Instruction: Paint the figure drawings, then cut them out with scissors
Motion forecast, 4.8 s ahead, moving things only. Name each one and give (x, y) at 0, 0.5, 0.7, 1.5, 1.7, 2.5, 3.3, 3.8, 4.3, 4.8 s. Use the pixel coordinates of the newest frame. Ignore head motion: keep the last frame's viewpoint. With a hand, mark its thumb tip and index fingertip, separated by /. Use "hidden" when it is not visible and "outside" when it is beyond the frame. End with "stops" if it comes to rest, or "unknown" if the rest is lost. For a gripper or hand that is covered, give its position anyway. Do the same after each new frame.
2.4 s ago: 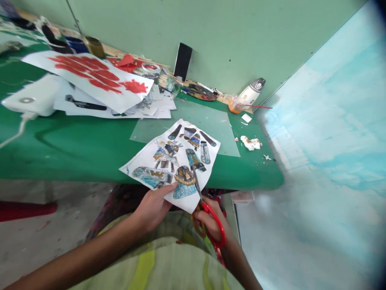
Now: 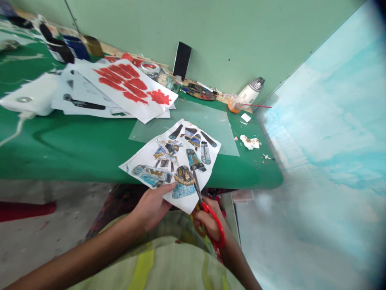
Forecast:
left hand: (177, 181)/(178, 171) (176, 182)/(176, 170) (176, 182)/(176, 170) (175, 181)/(176, 169) (175, 180)/(177, 170) (175, 181)/(177, 175) (174, 179)/(176, 171) (173, 175)/(177, 170) (170, 172)/(174, 167) (170, 172)/(175, 167)
right hand: (197, 217)/(198, 218) (197, 217)/(198, 218) (198, 217)/(197, 216) (198, 215)/(198, 215) (199, 215)/(198, 216) (197, 216)/(199, 217) (197, 217)/(189, 205) stops

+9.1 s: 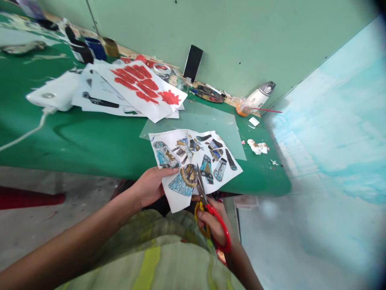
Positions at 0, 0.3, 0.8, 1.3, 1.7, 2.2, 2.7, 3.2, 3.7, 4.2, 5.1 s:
left hand: (179, 172)/(186, 167) (179, 171)/(186, 168) (179, 172)/(186, 168) (179, 172)/(186, 168) (179, 173)/(185, 168) (180, 174)/(186, 169) (182, 175)/(187, 169) (184, 175)/(188, 172) (187, 180)/(190, 179) (188, 183)/(192, 181) (190, 182)/(193, 181)
right hand: (199, 213)/(190, 202) (200, 215)/(192, 204) (200, 215)/(192, 205) (200, 216)/(192, 206) (200, 217)/(192, 207) (201, 218)/(193, 207) (203, 218)/(196, 210) (204, 218)/(196, 210) (205, 220)/(204, 222) (206, 220)/(208, 225) (207, 219)/(209, 222)

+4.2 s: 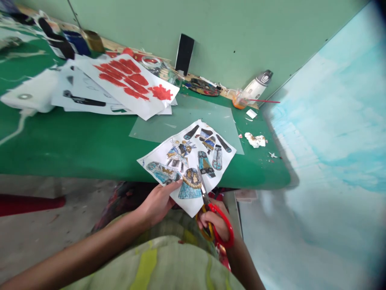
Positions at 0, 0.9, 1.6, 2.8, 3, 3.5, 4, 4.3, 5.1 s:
red and yellow handled scissors: (209, 209) (209, 211) (205, 204) stops
left hand: (183, 181)/(188, 179) (184, 181)/(189, 179) (182, 177)/(186, 173) (183, 174)/(185, 171) stops
right hand: (204, 218)/(206, 223) (204, 217)/(205, 220) (200, 211)/(200, 212) (200, 209)/(199, 208) (199, 208)/(198, 207) (199, 209)/(199, 209) stops

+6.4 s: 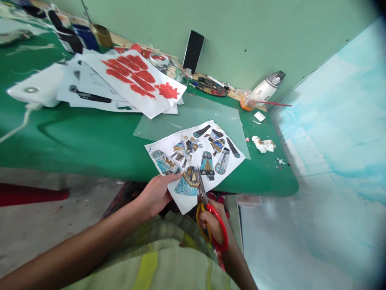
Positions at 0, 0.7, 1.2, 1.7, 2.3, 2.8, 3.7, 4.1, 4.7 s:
right hand: (202, 217)/(195, 209) (202, 217)/(202, 217) (203, 216)/(193, 206) (203, 217)/(194, 209) (203, 217)/(194, 207) (202, 217)/(191, 205) (202, 213)/(197, 212) (202, 214)/(199, 213) (203, 214)/(200, 213)

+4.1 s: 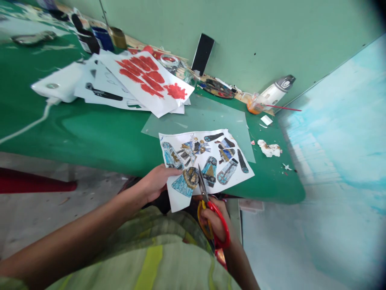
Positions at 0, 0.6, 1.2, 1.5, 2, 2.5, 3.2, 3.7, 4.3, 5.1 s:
right hand: (204, 214)/(200, 213) (205, 214)/(201, 213) (204, 215)/(195, 204) (203, 215)/(194, 204) (204, 215)/(194, 204) (206, 213)/(196, 203) (207, 211)/(198, 203) (205, 213)/(196, 206) (197, 216)/(188, 202) (199, 215)/(192, 199)

